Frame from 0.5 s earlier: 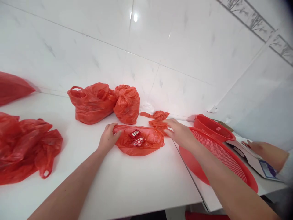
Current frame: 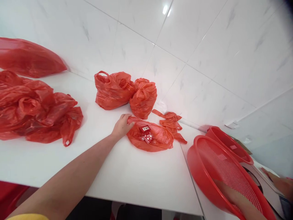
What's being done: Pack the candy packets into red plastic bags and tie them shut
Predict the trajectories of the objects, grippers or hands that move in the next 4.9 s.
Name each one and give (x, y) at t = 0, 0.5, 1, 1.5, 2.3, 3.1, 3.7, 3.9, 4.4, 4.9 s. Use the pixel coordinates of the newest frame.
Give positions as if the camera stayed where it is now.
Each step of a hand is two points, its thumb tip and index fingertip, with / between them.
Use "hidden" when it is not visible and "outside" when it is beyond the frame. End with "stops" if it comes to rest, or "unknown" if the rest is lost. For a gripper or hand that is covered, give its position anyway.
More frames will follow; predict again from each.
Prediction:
red plastic bag: (150, 137) (150, 136) (149, 136) (149, 136) (149, 135) (151, 135) (153, 137) (158, 132) (155, 135) (154, 137)
red and white candy packets: (148, 138) (148, 138) (148, 138) (148, 138) hidden hidden (154, 134) hidden hidden hidden
small candy packet: hidden (215, 149) (164, 131) hidden hidden hidden hidden hidden hidden hidden
left hand: (133, 122)/(132, 116) (133, 123)/(132, 116) (132, 123)/(133, 116) (131, 122)/(130, 114) (126, 115)/(124, 113) (129, 115)/(125, 111) (137, 123)/(137, 122) (139, 110)/(137, 109) (143, 101)/(140, 94) (151, 129)/(145, 114)
right hand: (214, 170)/(217, 175) (212, 148)/(214, 149) (169, 130)/(169, 125) (174, 140)/(172, 140) (174, 142)/(174, 137) (176, 140)/(174, 137) (178, 139)/(176, 136) (191, 134)/(189, 135) (203, 131)/(199, 126) (163, 132)/(167, 119)

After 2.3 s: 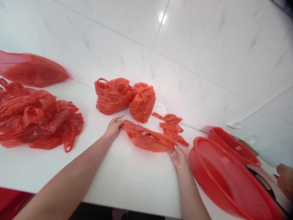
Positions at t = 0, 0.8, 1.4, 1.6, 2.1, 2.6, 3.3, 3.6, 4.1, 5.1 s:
red plastic bag: (148, 139) (150, 139) (152, 140) (156, 135) (153, 138) (153, 140) (149, 141) (149, 140) (150, 146) (150, 145)
left hand: (125, 120)/(123, 117) (128, 120)/(124, 115) (136, 127)/(136, 126) (137, 114)/(135, 113) (140, 106)/(138, 99) (150, 132)/(143, 117) (140, 127)/(141, 126) (143, 126)/(145, 126) (145, 127)/(145, 129) (154, 131)/(153, 129)
right hand: (174, 145)/(174, 140) (177, 143)/(174, 140) (178, 142)/(176, 139) (191, 136)/(189, 137) (202, 133)/(198, 127) (161, 135)/(166, 122) (162, 129)/(160, 133) (160, 129)/(157, 132) (163, 130)/(159, 140) (151, 129)/(150, 132)

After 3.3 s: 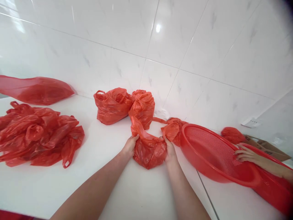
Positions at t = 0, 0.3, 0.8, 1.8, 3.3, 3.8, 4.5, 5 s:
red plastic bag: (149, 151) (150, 150) (151, 157) (151, 156) (151, 156) (152, 146) (151, 147) (109, 124)
left hand: (141, 135)/(142, 134) (143, 134)/(146, 134) (145, 135)/(146, 138) (154, 139)/(154, 136) (147, 139)/(149, 138) (133, 130)/(133, 130) (150, 148)/(150, 138) (101, 117)/(101, 113)
right hand: (163, 136)/(162, 141) (162, 137)/(159, 139) (164, 137)/(161, 148) (152, 136)/(151, 140) (156, 143)/(153, 136) (169, 141)/(169, 138) (157, 140)/(156, 144) (159, 141)/(157, 142)

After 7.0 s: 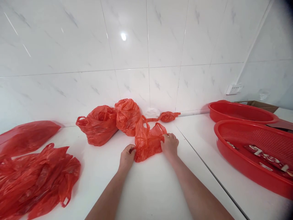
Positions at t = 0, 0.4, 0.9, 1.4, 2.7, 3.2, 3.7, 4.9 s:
red plastic bag: (149, 142) (147, 143) (150, 138) (151, 142) (145, 149) (146, 146) (148, 143) (146, 158)
left hand: (135, 150)/(137, 150) (133, 156)/(135, 154) (145, 152)/(144, 145) (140, 151)/(137, 139) (129, 145)/(131, 144) (125, 146)/(119, 140) (151, 161)/(152, 159) (141, 169)/(143, 156)
right hand: (164, 140)/(163, 136) (155, 147)/(151, 138) (149, 145)/(148, 147) (137, 158)/(133, 155) (147, 154)/(150, 156) unknown

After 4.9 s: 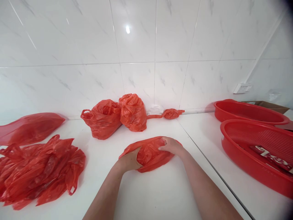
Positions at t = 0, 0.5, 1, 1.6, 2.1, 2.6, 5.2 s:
red plastic bag: (150, 153) (150, 152) (152, 153) (149, 151) (150, 151) (152, 152) (148, 147)
red plastic colander with label: (260, 154) (260, 154) (260, 154) (260, 154) (291, 161) (287, 161) (187, 198)
dark red candy packets with white lettering: (266, 153) (266, 153) (266, 153) (266, 153) (271, 149) (248, 171) (238, 156)
left hand: (145, 164)/(147, 151) (139, 143)/(141, 142) (152, 162)/(150, 149) (150, 159)/(149, 147) (148, 149)/(149, 145) (139, 141)/(137, 133) (130, 140)/(131, 139)
right hand: (159, 149)/(158, 140) (157, 149)/(160, 139) (157, 148)/(159, 142) (180, 142)/(182, 132) (251, 178)/(247, 170) (259, 193)/(246, 175) (238, 151)/(242, 151)

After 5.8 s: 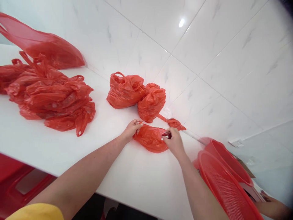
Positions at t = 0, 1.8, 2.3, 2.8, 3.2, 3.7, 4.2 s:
red plastic colander with label: (224, 186) (224, 186) (224, 186) (224, 186) (224, 186) (224, 186) (243, 205)
dark red candy packets with white lettering: (167, 134) (149, 137) stops
small red and white candy packet: hidden hidden hidden (219, 181) (177, 135) (155, 140) (155, 140)

